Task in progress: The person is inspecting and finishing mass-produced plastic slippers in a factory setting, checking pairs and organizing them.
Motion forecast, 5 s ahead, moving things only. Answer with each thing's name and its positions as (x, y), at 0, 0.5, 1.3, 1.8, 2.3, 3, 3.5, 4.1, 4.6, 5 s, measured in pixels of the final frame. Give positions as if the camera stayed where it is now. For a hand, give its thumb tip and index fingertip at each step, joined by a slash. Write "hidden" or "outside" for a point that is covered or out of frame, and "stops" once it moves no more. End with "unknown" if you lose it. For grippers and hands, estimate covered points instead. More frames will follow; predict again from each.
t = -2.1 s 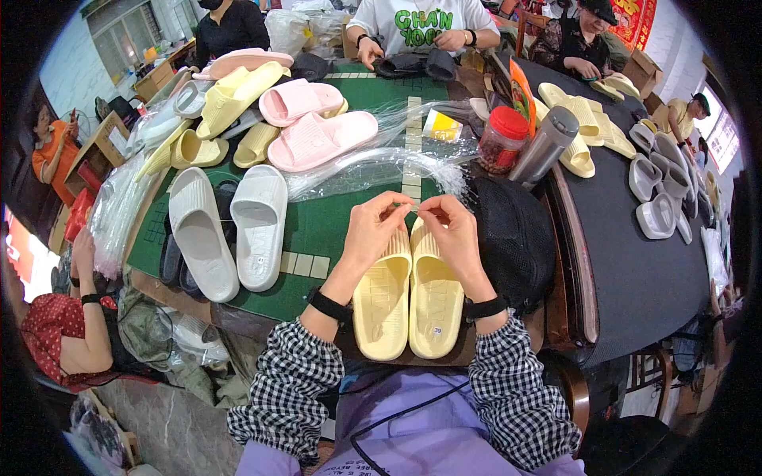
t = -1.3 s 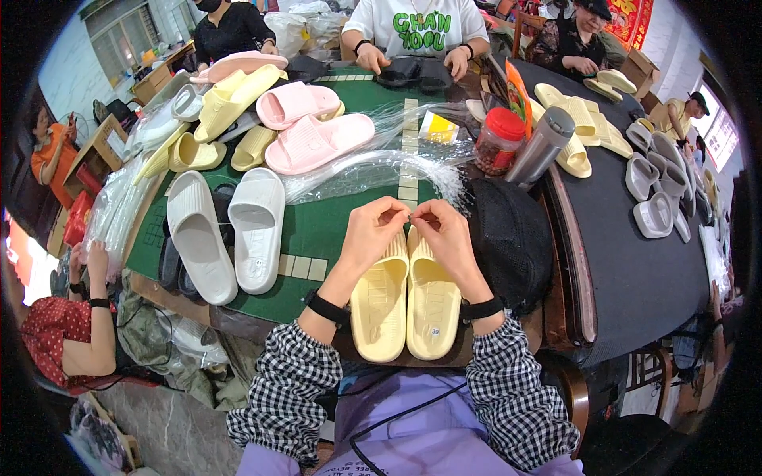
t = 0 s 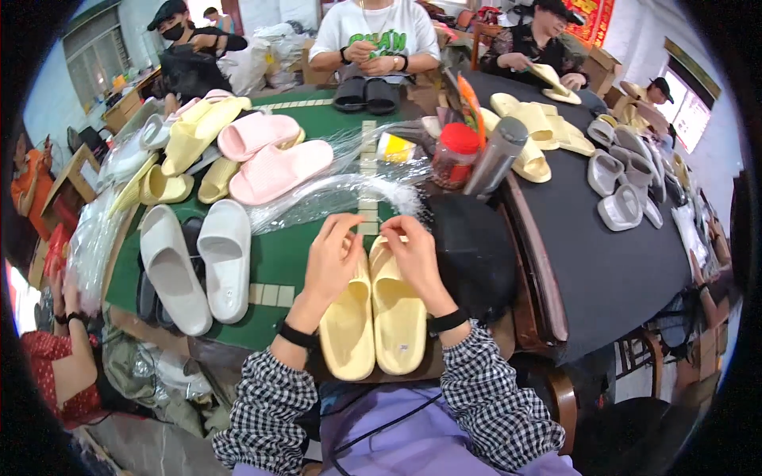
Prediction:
yellow slipper (left foot): (346, 315) (341, 289) (344, 289) (350, 287) (332, 296) (206, 312) (164, 266) (54, 255) stops
yellow slipper (right foot): (399, 312) (401, 301) (405, 299) (409, 297) (393, 300) (255, 314) (210, 282) (74, 249) stops
light gray slipper (left foot): (620, 208) (620, 208) (621, 207) (606, 228) (585, 287) (589, 284) (625, 274) (560, 296) (355, 291) (324, 306)
light gray slipper (right foot): (604, 173) (604, 173) (604, 173) (597, 182) (590, 209) (591, 210) (587, 212) (636, 307) (437, 320) (393, 308)
left hand: (360, 236)/(361, 221) (382, 316)/(388, 268) (384, 333)/(390, 285) (375, 344)/(376, 301) (393, 332)/(390, 297) (260, 325)/(253, 302) (192, 300)/(196, 277) (322, 337)/(302, 285) (337, 312)/(306, 272) (295, 317)/(284, 289)
right hand: (387, 230)/(388, 228) (445, 215)/(439, 210) (612, 217)/(619, 214) (584, 247)/(592, 249) (610, 278)/(627, 260) (621, 272)/(627, 251) (656, 257)/(660, 238) (684, 288)/(686, 238) (485, 273)/(473, 238) (418, 296)/(414, 265)

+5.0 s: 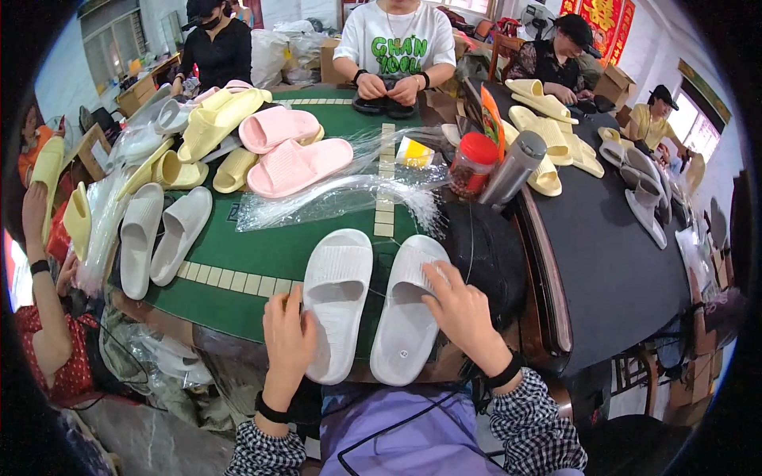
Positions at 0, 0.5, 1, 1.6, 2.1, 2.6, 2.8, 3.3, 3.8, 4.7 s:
light gray slipper (left foot): (336, 303) (344, 305) (348, 308) (351, 304) (351, 304) (351, 304) (351, 304) (351, 304) (349, 296) (350, 295)
thin clear plastic tie: hidden hidden (443, 188) (373, 294) (398, 344) (419, 331) (410, 358) (386, 321) (381, 291) (389, 243)
left hand: (306, 312)/(297, 284) (318, 319)/(311, 295) (325, 326)/(314, 301) (340, 328)/(341, 301) (369, 346)/(372, 327) (340, 345)/(337, 339) (364, 398)/(360, 391) (360, 346)/(358, 339) (392, 341)/(367, 285) (396, 313)/(370, 291)
right hand: (429, 299)/(429, 268) (422, 301)/(420, 273) (514, 185)/(450, 188) (407, 292)/(401, 283) (435, 341)/(431, 337) (502, 297)/(505, 288) (451, 332)/(448, 321) (413, 336)/(410, 321) (389, 303)/(397, 291) (402, 233)/(408, 240)

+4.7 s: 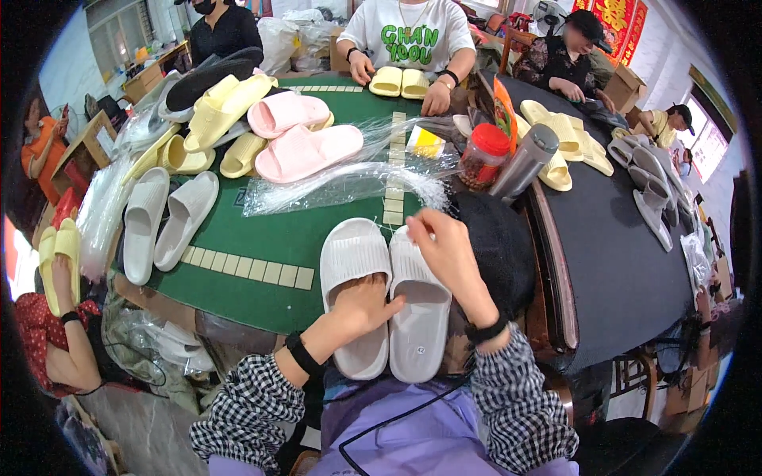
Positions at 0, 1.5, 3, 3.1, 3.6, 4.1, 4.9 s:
light gray slipper (left foot): (357, 283) (354, 280) (359, 302) stops
thin clear plastic tie: (398, 232) (388, 229) (386, 214) (384, 216) (388, 221) stops
left hand: (403, 303)/(377, 280) (402, 301)/(368, 282) (380, 219)/(381, 218) (376, 216)/(378, 215) (379, 218)/(380, 218) (375, 215)/(377, 217) (381, 219)/(381, 219)
right hand: (412, 222)/(417, 229) (391, 230)/(386, 228) (398, 219)/(391, 213) (400, 222)/(393, 215) (398, 226)/(397, 222) (404, 224)/(403, 221) (409, 224)/(405, 223)

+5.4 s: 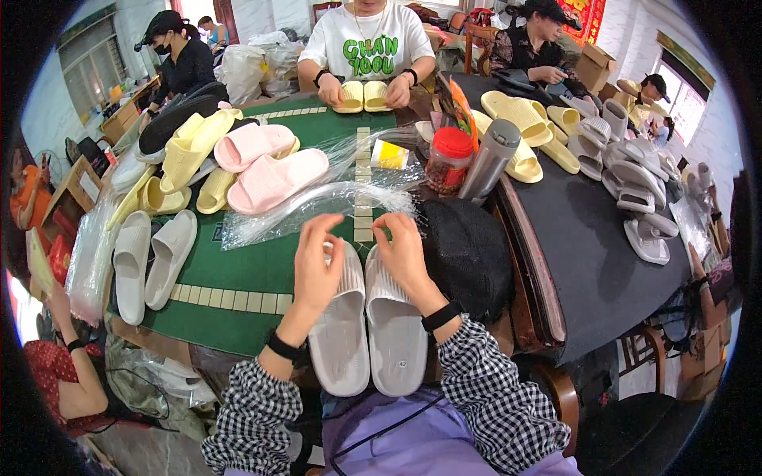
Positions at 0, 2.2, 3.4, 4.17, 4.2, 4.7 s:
light gray slipper (left foot): (338, 319) (171, 272) (160, 262) stops
light gray slipper (right foot): (396, 321) (222, 278) (200, 272) stops
gray ribbed slipper (left foot): (646, 240) (583, 316) (319, 329) (343, 322) (338, 323) (349, 329)
gray ribbed slipper (right foot): hidden (626, 230) (399, 243) (412, 320) stops
left hand: (338, 242)/(340, 220) (196, 300)/(195, 273) (267, 350)/(251, 294) (326, 327)/(325, 288) (321, 326)/(321, 287) (325, 336)/(326, 293)
right hand: (378, 231)/(380, 228) (682, 225)/(695, 196) (422, 196)/(437, 189) (400, 252)/(398, 248) (400, 252)/(398, 249) (390, 209)/(386, 215)

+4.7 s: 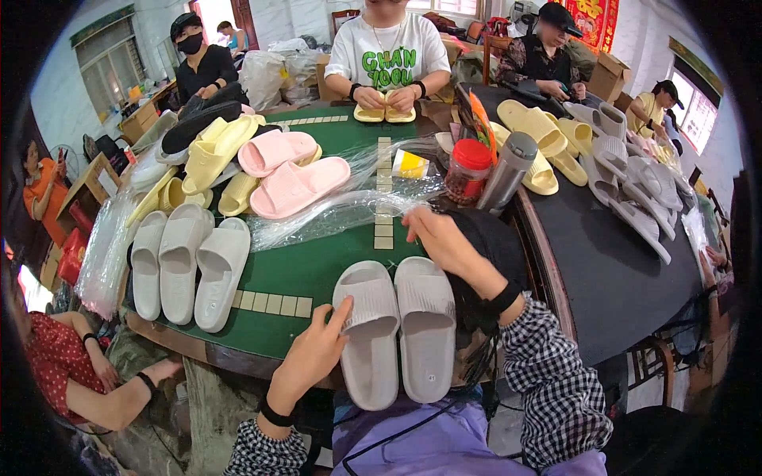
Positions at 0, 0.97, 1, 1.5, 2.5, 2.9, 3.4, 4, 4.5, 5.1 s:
thin clear plastic tie: hidden hidden hidden (436, 243) (404, 335) (416, 301) (414, 276) (393, 265) (395, 267) (384, 271)
left hand: (343, 339)/(346, 298) (366, 276)/(365, 250) (373, 269)/(373, 240) (361, 279)/(359, 274) (381, 364)/(375, 360) (389, 341)/(383, 337) (403, 343)/(390, 311) (413, 333)/(386, 321) stops
right hand: (411, 218)/(407, 224) (414, 232)/(408, 227) (414, 232)/(408, 225) (480, 222)/(454, 233) (435, 344)/(428, 311) (452, 280)/(453, 272) (427, 271)/(430, 261) (397, 262)/(388, 252) (398, 264)/(399, 265) (387, 272)/(387, 269)

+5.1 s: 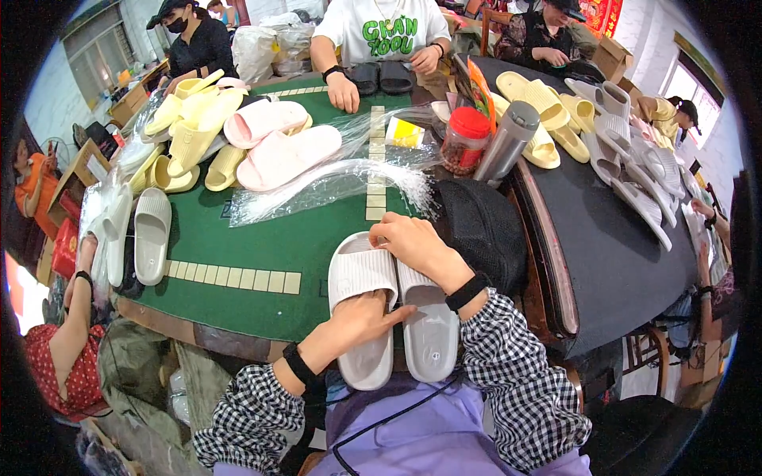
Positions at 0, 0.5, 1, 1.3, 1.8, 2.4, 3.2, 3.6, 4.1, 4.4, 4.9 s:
gray ribbed slipper (right foot): (429, 309) (429, 309) (429, 309) (429, 309) (429, 309) (429, 309) (429, 309) (429, 309) (429, 309) (429, 309) (407, 301)
thin clear plastic tie: (376, 244) (391, 228) (382, 223) (376, 224) (375, 220) (380, 232) (378, 233) (378, 229) (378, 235) stops
left hand: (412, 312)/(378, 302) (360, 316)/(363, 310) (379, 228)/(381, 220) (367, 224)/(369, 223) (363, 220)/(367, 217) (370, 223)/(371, 220) (373, 225)/(373, 225) (369, 223)/(371, 222) (361, 221)/(363, 210) (380, 309)/(383, 294) (400, 339)/(397, 303)
right hand: (380, 245)/(379, 241) (398, 225)/(398, 222) (386, 218)/(387, 215) (379, 223)/(381, 223) (387, 227)/(385, 222) (389, 232)/(390, 228) (386, 234)/(386, 229) (390, 230)/(390, 225) (396, 223)/(397, 219) (403, 218)/(403, 213) (516, 244)/(516, 240)

